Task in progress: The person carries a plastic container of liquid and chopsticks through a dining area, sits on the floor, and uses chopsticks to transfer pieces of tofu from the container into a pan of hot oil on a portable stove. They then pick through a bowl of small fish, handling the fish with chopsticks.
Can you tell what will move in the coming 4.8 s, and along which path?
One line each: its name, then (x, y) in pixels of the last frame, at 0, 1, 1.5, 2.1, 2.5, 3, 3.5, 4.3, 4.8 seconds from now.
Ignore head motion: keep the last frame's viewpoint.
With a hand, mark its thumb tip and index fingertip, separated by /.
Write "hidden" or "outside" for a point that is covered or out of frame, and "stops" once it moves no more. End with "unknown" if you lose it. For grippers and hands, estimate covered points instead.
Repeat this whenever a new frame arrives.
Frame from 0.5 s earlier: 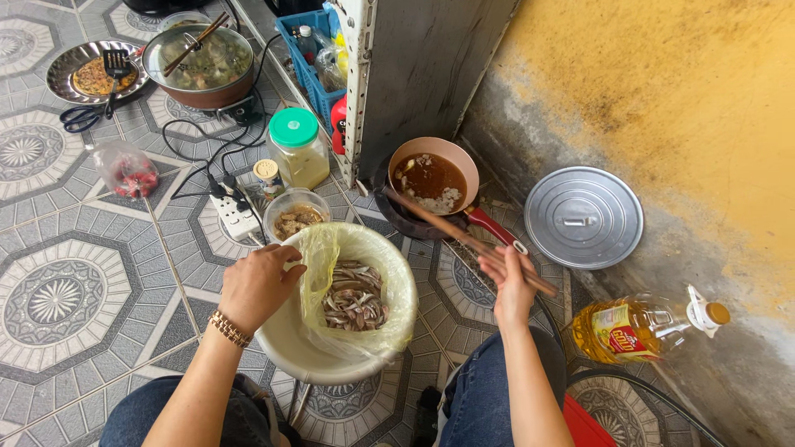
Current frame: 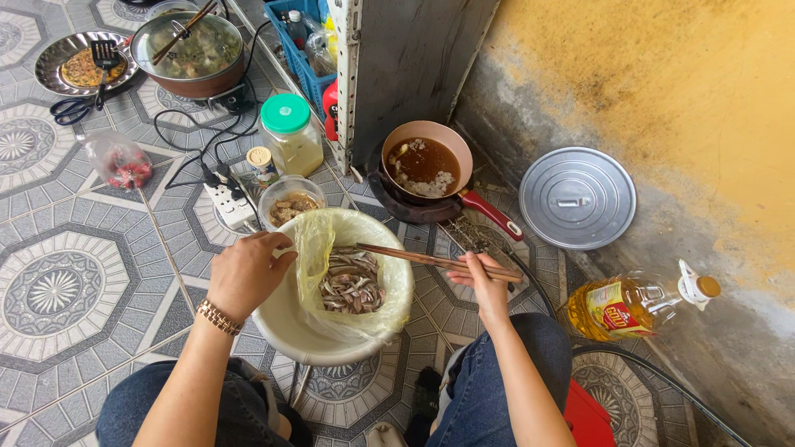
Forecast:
pair of long wooden chopsticks: (440, 262) (426, 262) (422, 276) (399, 269) (384, 265) (416, 265) (410, 265) (415, 256) (415, 256)
right hand: (471, 253)/(460, 258) (461, 256)/(450, 260) (457, 267)/(448, 269) (416, 264)/(412, 266) (391, 261)/(389, 263) (428, 262)/(425, 266) (419, 265)/(417, 265) (430, 249)/(427, 261) (428, 252)/(425, 261)

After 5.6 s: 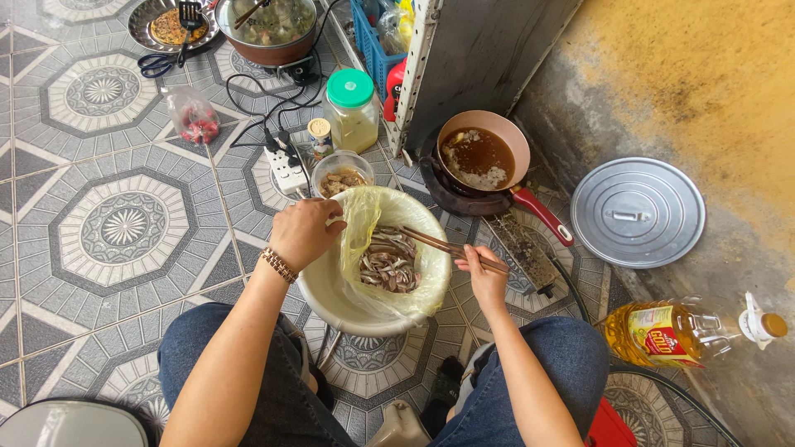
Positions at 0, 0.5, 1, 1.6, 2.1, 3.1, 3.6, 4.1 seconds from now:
pair of long wooden chopsticks: (455, 251) (454, 250) (456, 254) (563, 225) (558, 229) (444, 254) (458, 257) (447, 258)
small silvery fish: hidden hidden (388, 231) (496, 163) hidden hidden hidden hidden
right hand: (467, 246)/(461, 255) (465, 248)/(459, 255) (476, 250)/(468, 255) (599, 229)/(584, 230) (583, 234)/(568, 233) (452, 254)/(450, 253) (464, 254)/(461, 257) (458, 259)/(454, 259)

